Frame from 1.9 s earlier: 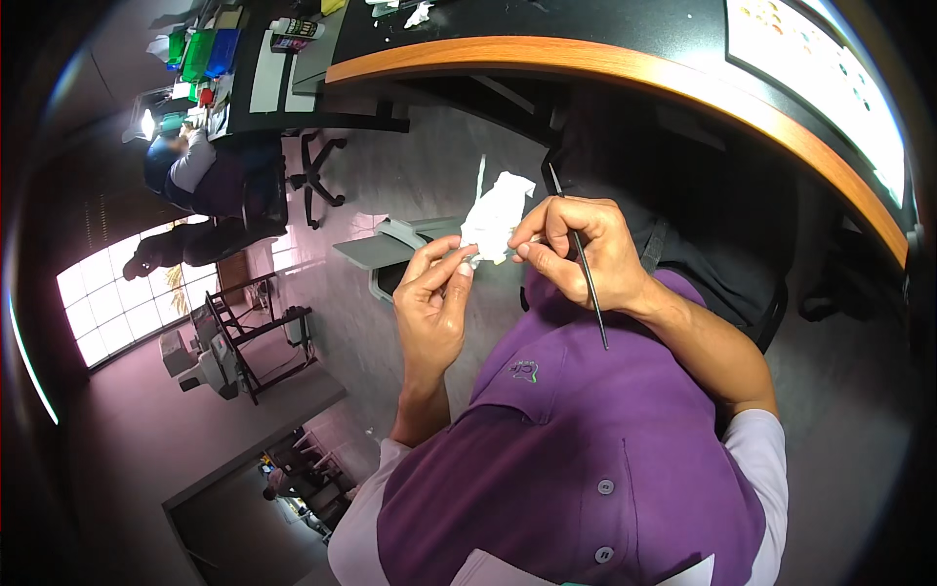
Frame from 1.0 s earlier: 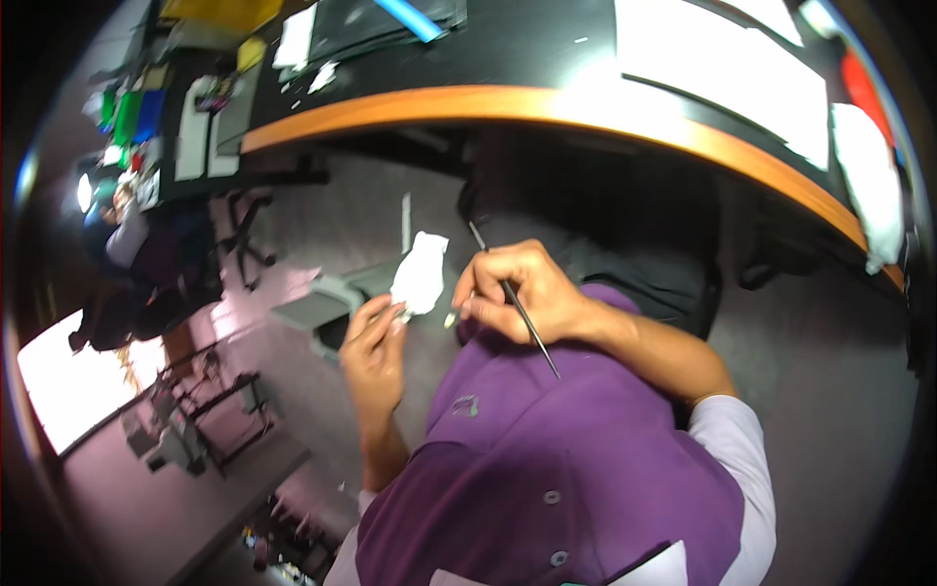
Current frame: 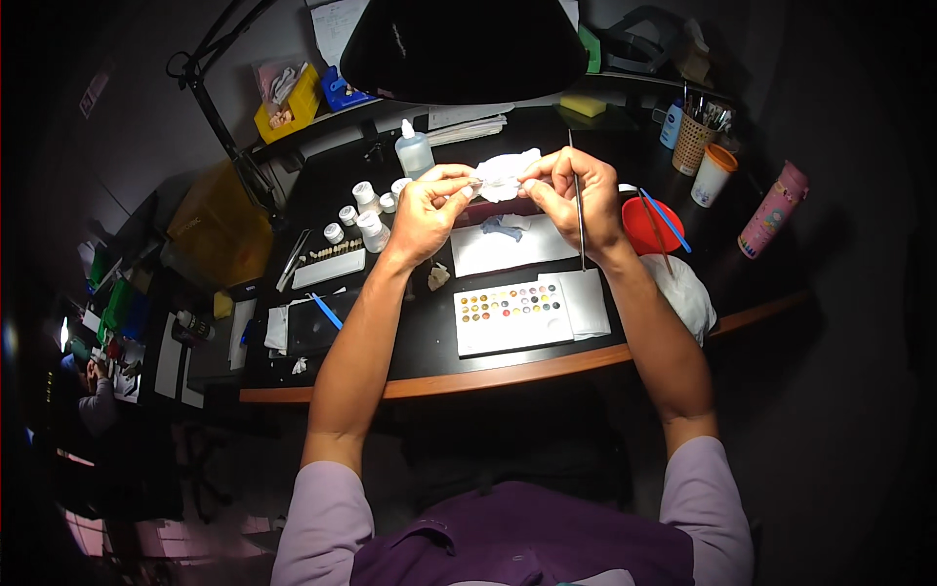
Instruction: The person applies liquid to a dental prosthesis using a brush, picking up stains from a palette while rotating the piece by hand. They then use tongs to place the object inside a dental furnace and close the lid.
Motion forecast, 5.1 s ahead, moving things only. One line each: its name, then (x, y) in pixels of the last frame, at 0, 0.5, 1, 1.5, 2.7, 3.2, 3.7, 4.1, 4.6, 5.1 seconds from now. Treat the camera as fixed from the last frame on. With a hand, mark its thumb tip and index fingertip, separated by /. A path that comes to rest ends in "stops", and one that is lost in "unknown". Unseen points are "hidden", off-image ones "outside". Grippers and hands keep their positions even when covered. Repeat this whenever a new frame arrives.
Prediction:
thin black-handled brush: (577, 202) (557, 203) (552, 210) (553, 211) (575, 214) (580, 205) (512, 300) (510, 299) (540, 285) (537, 304)
crumpled white tissue: (507, 171) (494, 171) (493, 184) (491, 184) (427, 205) (429, 221) stops
small dental crown on a holder: (488, 185) (482, 183) (484, 190) (484, 190) hidden hidden (446, 232) (459, 251) (463, 258) (468, 265)
tooth shade guide tab: (514, 188) (496, 187) (493, 194) (491, 194) (547, 230) (538, 225) (538, 225) (538, 225) hidden hidden
left hand: (469, 192)/(479, 187) (466, 191)/(477, 183) (466, 195)/(478, 188) (465, 193)/(477, 185) (404, 201)/(410, 200) (387, 211)/(401, 212) (428, 234)/(439, 227) (438, 250)/(451, 242) (452, 262)/(472, 247) (458, 262)/(474, 244)
right hand: (530, 186)/(559, 194) (515, 186)/(537, 196) (513, 191)/(533, 201) (511, 190)/(533, 201) (563, 213)/(575, 218) (550, 175)/(564, 205) (474, 279)/(471, 270) (491, 292)/(476, 270) (500, 277)/(501, 261) (497, 284)/(508, 280)

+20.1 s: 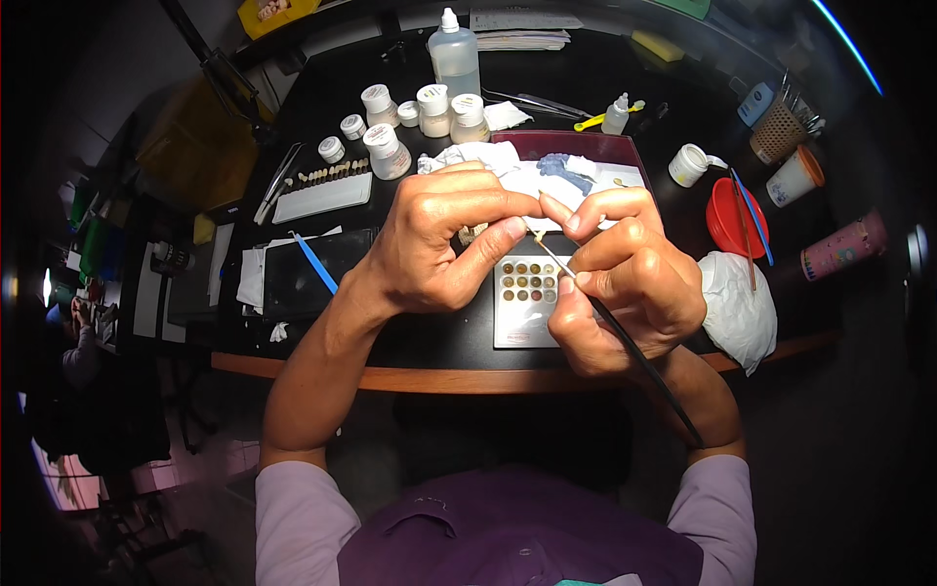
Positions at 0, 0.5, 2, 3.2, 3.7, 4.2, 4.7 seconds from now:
thin black-handled brush: (621, 334) (619, 335) (618, 335) (632, 333) (633, 301) (629, 300) (637, 307)
small dental crown on a holder: (537, 234) (536, 235) (533, 231) (534, 226) (544, 200) stops
left hand: (511, 230)/(535, 212) (519, 226)/(539, 212) (513, 225)/(538, 210) (514, 224)/(534, 210) (522, 211)/(542, 212) stops
right hand: (567, 284)/(595, 292) (568, 283)/(600, 296) (563, 282)/(588, 289) (571, 279)/(596, 284) (572, 243)/(598, 253) (568, 241)/(592, 251) (571, 252)/(599, 258)

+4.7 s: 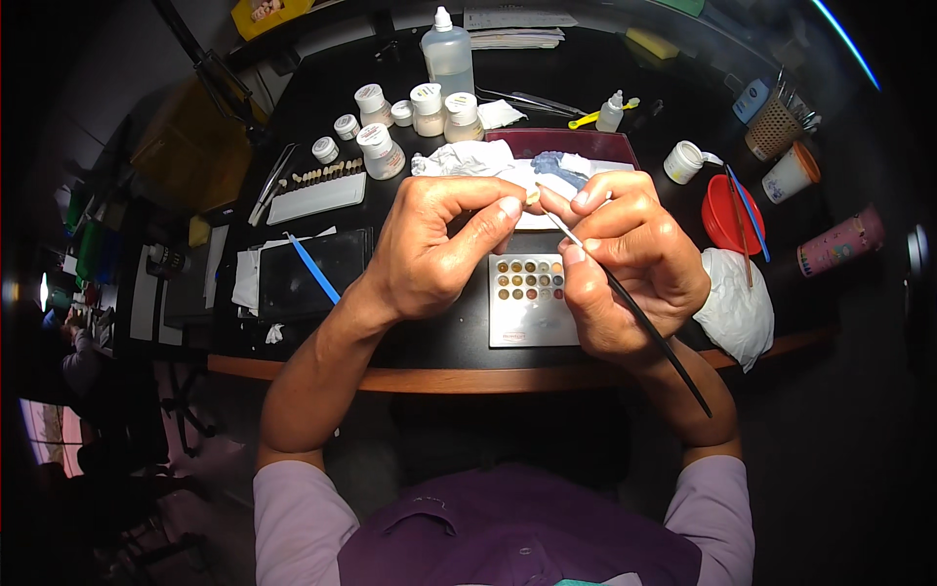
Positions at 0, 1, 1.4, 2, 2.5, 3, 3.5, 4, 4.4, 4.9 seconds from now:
thin black-handled brush: (631, 305) (619, 326) (620, 326) (622, 325) (630, 333) (627, 335) stops
small dental crown on a holder: (533, 195) (519, 229) (522, 229) (522, 230) (526, 246) (529, 248) (530, 248) (532, 247) (533, 246) (533, 239)
left hand: (508, 210)/(533, 211) (501, 226)/(529, 211) (502, 225)/(530, 213) (503, 226)/(528, 214) (495, 238)/(529, 211) (496, 243)/(528, 213) (499, 242)/(532, 214) (500, 241)/(531, 214) stops
right hand: (564, 250)/(593, 256) (562, 279)/(585, 282) (563, 278)/(586, 281) (563, 274)/(589, 280) (573, 285)/(598, 289) stops

